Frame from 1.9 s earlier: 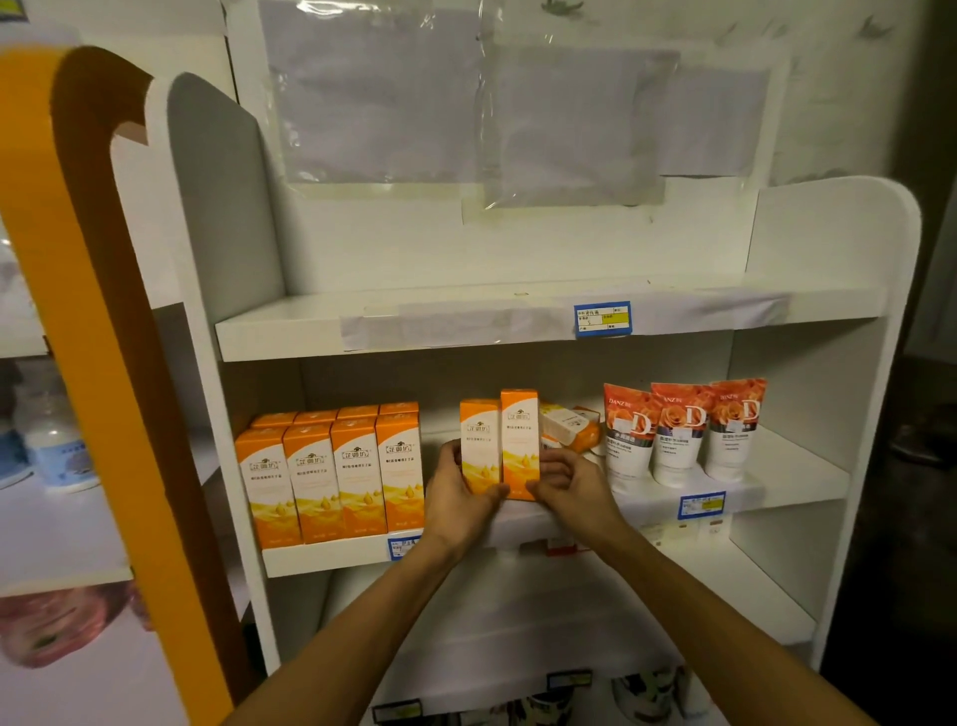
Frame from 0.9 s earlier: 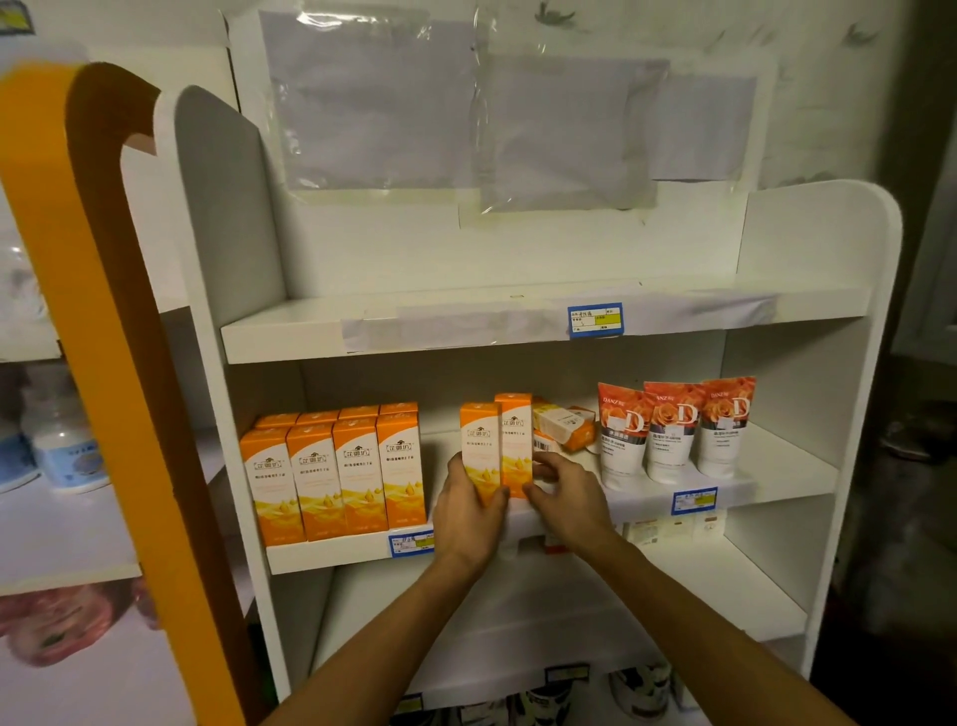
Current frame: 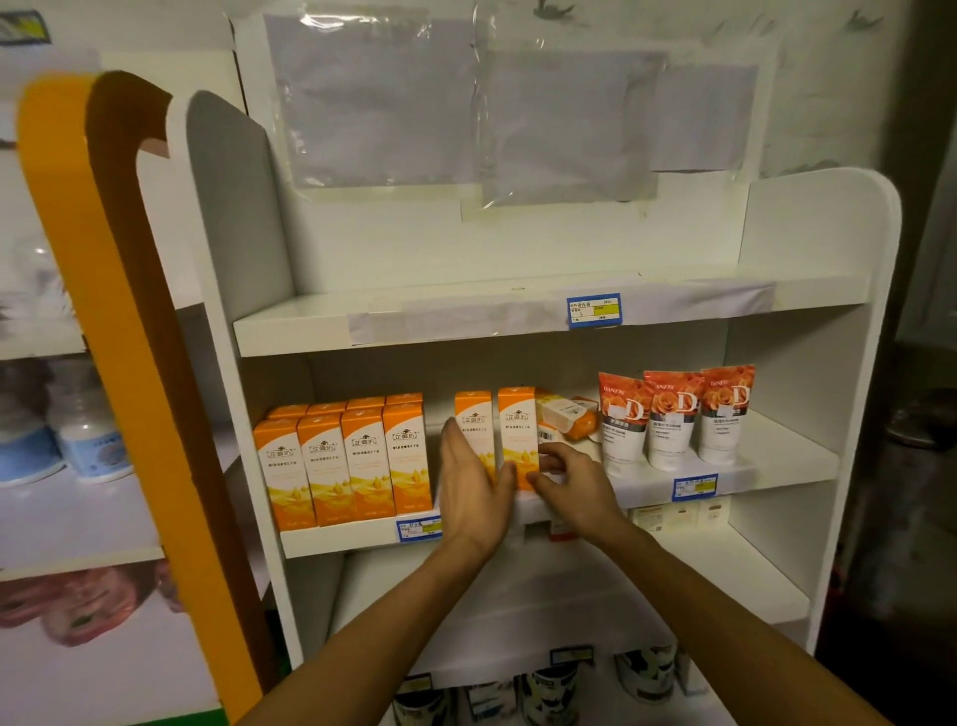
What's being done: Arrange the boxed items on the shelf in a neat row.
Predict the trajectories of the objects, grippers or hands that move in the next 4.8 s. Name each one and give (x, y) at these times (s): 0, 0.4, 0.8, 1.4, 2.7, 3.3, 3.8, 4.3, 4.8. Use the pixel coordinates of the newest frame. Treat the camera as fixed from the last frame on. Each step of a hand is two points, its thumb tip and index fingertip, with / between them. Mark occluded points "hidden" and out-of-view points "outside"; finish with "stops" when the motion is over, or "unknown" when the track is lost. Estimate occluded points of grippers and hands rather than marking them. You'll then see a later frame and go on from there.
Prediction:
orange and white box: (476, 430) (468, 434) (468, 434) (421, 443) (433, 435) (438, 436) (440, 438) stops
orange and white box: (519, 437) (513, 441) (506, 444) (483, 444) stops
left hand: (512, 465)/(459, 420) (491, 419)/(468, 362) (441, 420)/(430, 374) (411, 434)/(393, 389) (420, 389)/(428, 388) (425, 391)/(428, 401) (427, 381)/(427, 404) (435, 381)/(433, 406) (450, 359)/(440, 367)
right hand: (529, 470)/(537, 443) (527, 472)/(533, 447) (505, 469)/(516, 440) (470, 467)/(475, 435) (461, 458)/(464, 424) (459, 461)/(463, 427) (457, 461)/(465, 425) (458, 460)/(463, 427) (487, 456)/(509, 415)

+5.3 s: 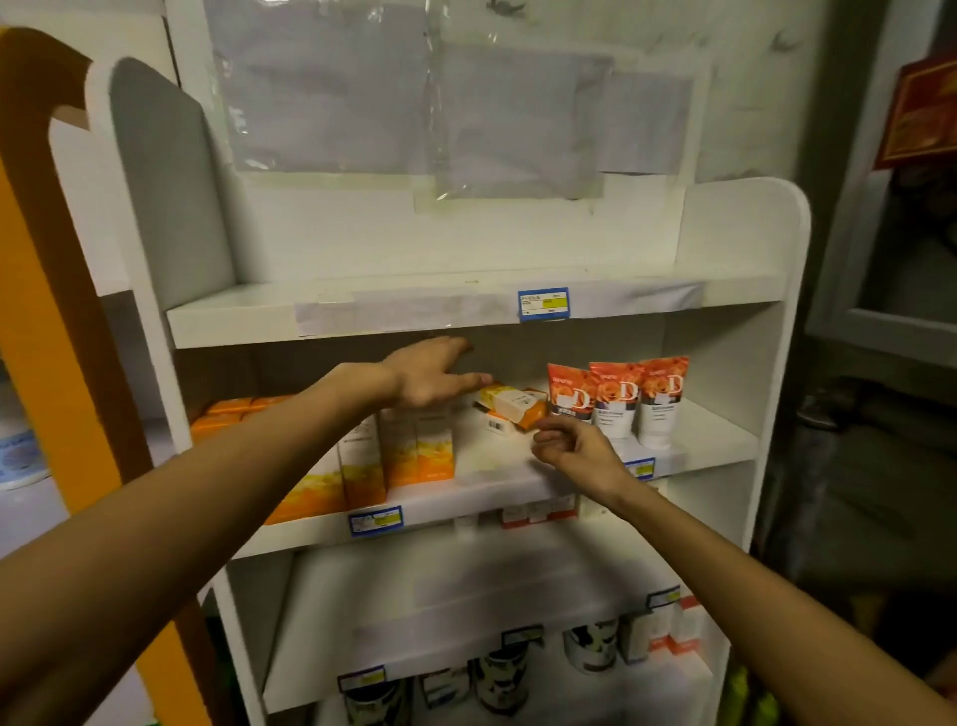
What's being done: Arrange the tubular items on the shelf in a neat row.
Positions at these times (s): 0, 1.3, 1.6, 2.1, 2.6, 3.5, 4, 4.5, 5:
orange and white box: (511, 404) (511, 404) (511, 404) (511, 404) (511, 404) (513, 401) (552, 418) (565, 420) (581, 417)
orange and white tube: (570, 394) (612, 391) (623, 389) (630, 385) (634, 375) stops
orange and white tube: (615, 401) (639, 390) (645, 386) stops
orange and white tube: (659, 401) (666, 389) (666, 391) (682, 391) stops
left hand: (490, 375)/(471, 342) (616, 430)/(592, 400) (625, 426)/(602, 396) (629, 424)/(605, 396) (586, 409)/(575, 380) (521, 423)/(495, 413) (511, 429)/(492, 413) (518, 439)/(495, 429) (530, 432)/(498, 436)
right hand: (537, 454)/(534, 429) (619, 423)/(673, 394) (634, 420)/(670, 389) (655, 420)/(686, 387) (647, 427)/(655, 396) (523, 409)/(537, 391) (565, 440)/(580, 425) (581, 435)/(602, 408) (598, 410)/(615, 370)

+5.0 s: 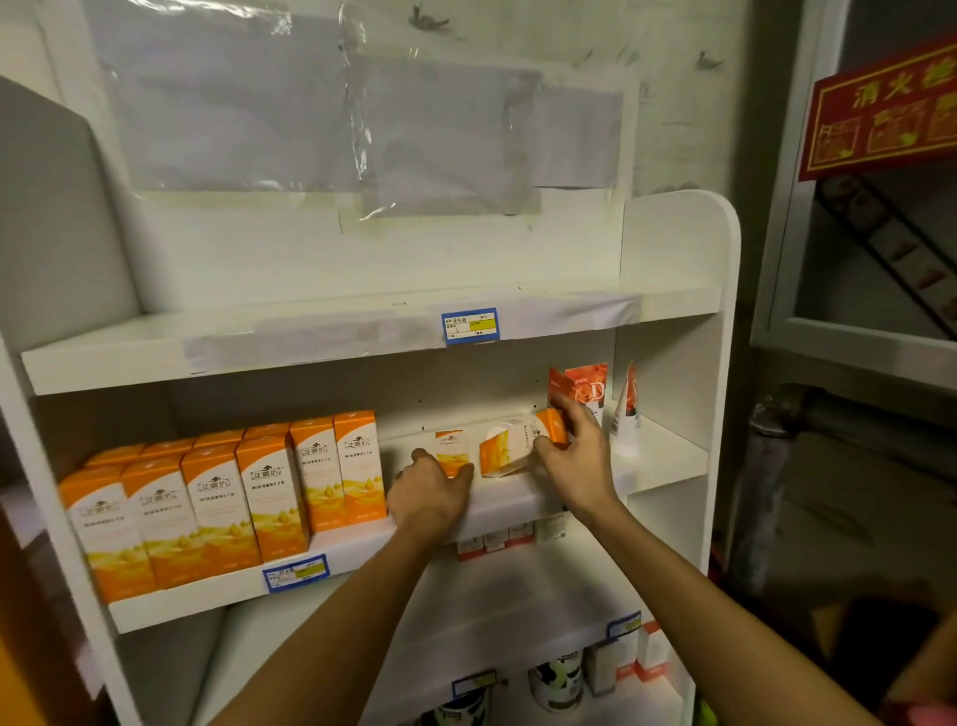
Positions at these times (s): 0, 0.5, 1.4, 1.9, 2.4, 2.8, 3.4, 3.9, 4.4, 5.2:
orange and white box: (522, 442) (501, 435) (487, 443) (489, 443) (490, 446) (490, 450) (475, 464) (438, 458) (397, 482) (321, 496)
orange and white box: (453, 452) (461, 445) (455, 444) (454, 443) (454, 451) (454, 451) (446, 453) (410, 453) (369, 484) (284, 500)
left hand: (469, 461)/(436, 467) (469, 467)/(441, 457) (474, 484)/(451, 456) (473, 480)/(436, 444) (450, 462)/(409, 386) (366, 451)/(362, 391) (308, 452)/(281, 414) (310, 457)/(283, 415) (309, 461)/(284, 416) (315, 463)/(300, 402)
right hand: (537, 434)/(553, 391) (508, 428)/(528, 401) (502, 438)/(506, 420) (489, 459)/(500, 431) (477, 447)/(519, 399) (479, 434)/(515, 384) (453, 420)/(450, 393) (434, 423)/(425, 395) (396, 445)/(386, 419) (323, 450)/(321, 419)

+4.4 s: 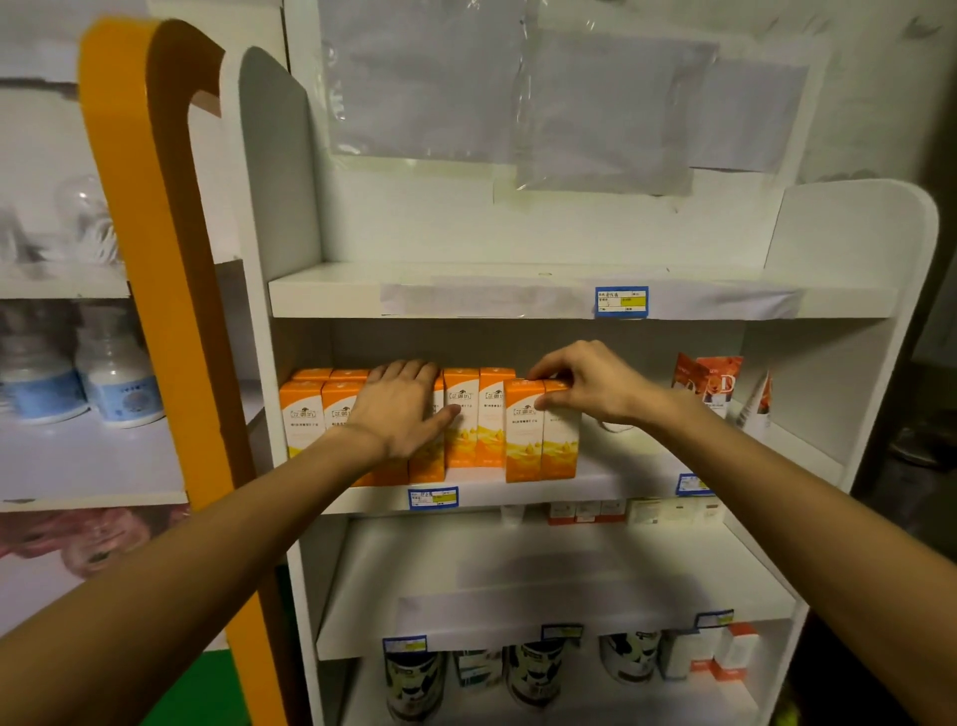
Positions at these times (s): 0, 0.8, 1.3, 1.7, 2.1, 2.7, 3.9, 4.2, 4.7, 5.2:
orange and white box: (561, 431) (501, 432) (504, 427) (501, 427) (498, 427) (499, 427) (499, 428) (504, 421) stops
orange and white box: (523, 431) (465, 431) (466, 430) (463, 429) (463, 434) (464, 425) stops
orange and white tube: (689, 376) (689, 376) (689, 376) (689, 376) (689, 376) (689, 376) (689, 376) (689, 376) (689, 376) (690, 396)
left hand: (461, 405)/(438, 363) (468, 407)/(454, 352) (470, 405)/(472, 365) (466, 404)/(472, 368) (477, 406)/(472, 357) (493, 406)/(490, 371) (493, 368)/(473, 335) (480, 359)/(462, 333) (622, 423)/(614, 385) (641, 429)/(618, 391)
right hand: (538, 403)/(528, 379) (475, 397)/(472, 370) (502, 410)/(522, 375) (496, 415)/(508, 387) (491, 416)/(499, 396) (490, 424)/(500, 396) (494, 421)/(500, 401) (524, 416)/(543, 393) (678, 433)/(680, 427) (676, 419)/(704, 417)

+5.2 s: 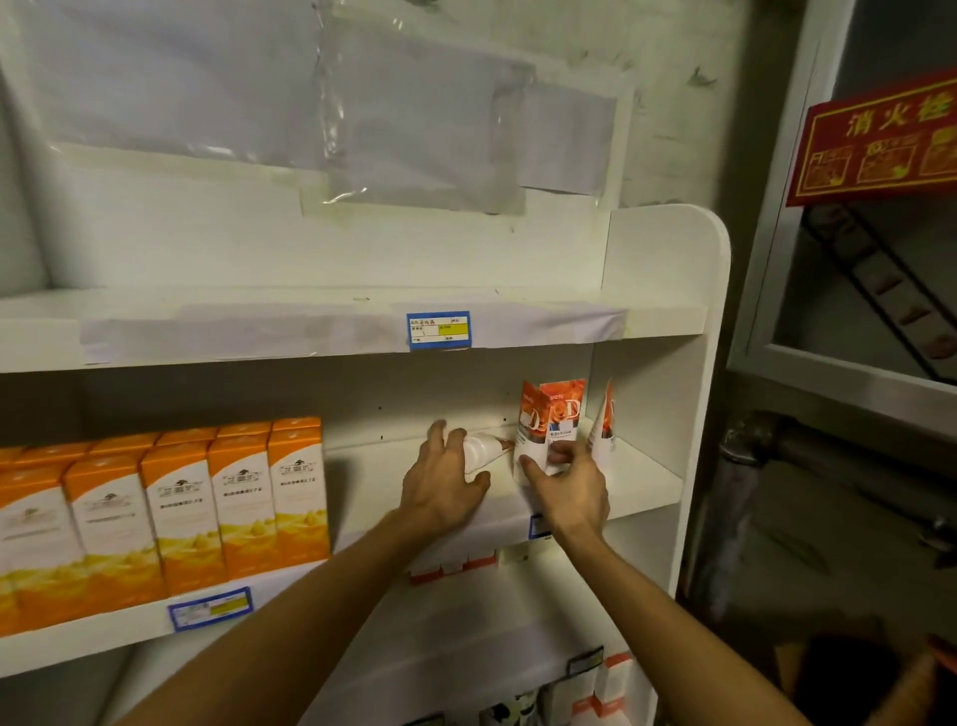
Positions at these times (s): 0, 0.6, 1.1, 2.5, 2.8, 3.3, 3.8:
orange and white tube: (532, 428) (538, 434) (544, 439) (524, 447) stops
orange and white tube: (483, 449) (481, 452) (480, 446) (444, 440) (462, 448) (461, 450) (450, 448)
left hand: (488, 469)/(464, 427) (486, 455)/(452, 450) (475, 464)/(445, 424) (457, 465)/(435, 440) (475, 489)/(451, 458) (476, 494)/(463, 463) (466, 496)/(450, 463)
right hand: (523, 453)/(551, 447) (534, 456)/(545, 447) (532, 471)/(536, 458) (523, 478)/(530, 461) (524, 475)/(524, 457) stops

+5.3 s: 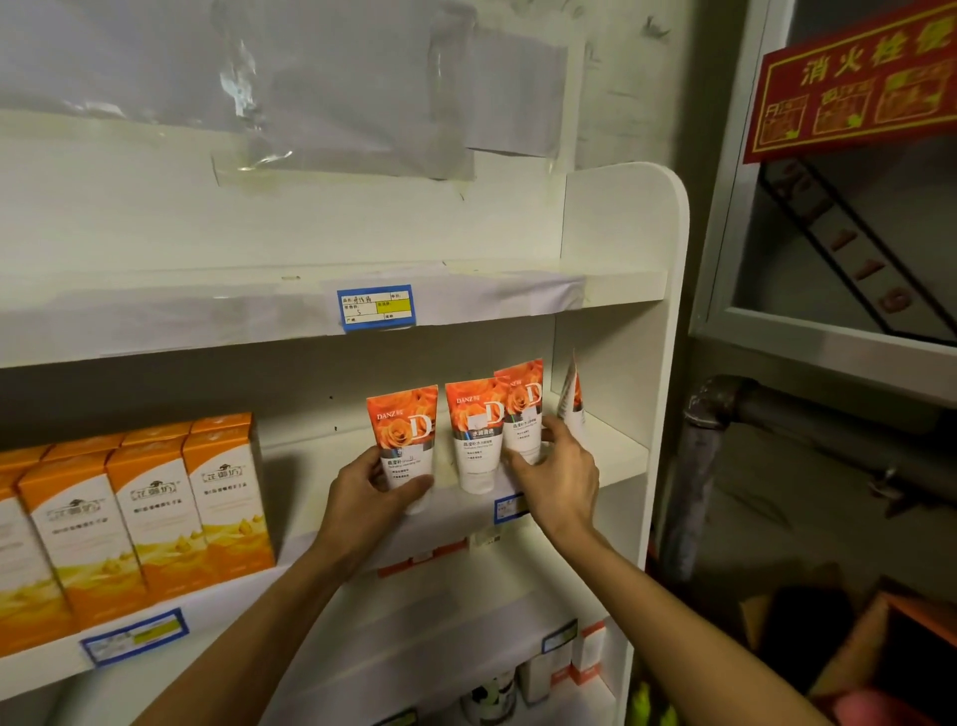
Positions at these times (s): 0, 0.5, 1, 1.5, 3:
orange and white tube: (571, 401) (571, 419) (578, 402) (592, 406) (592, 409)
right hand: (506, 438)/(536, 420) (542, 444)/(578, 428) (557, 430)/(592, 404) (566, 436)/(616, 412) (451, 470)/(501, 436)

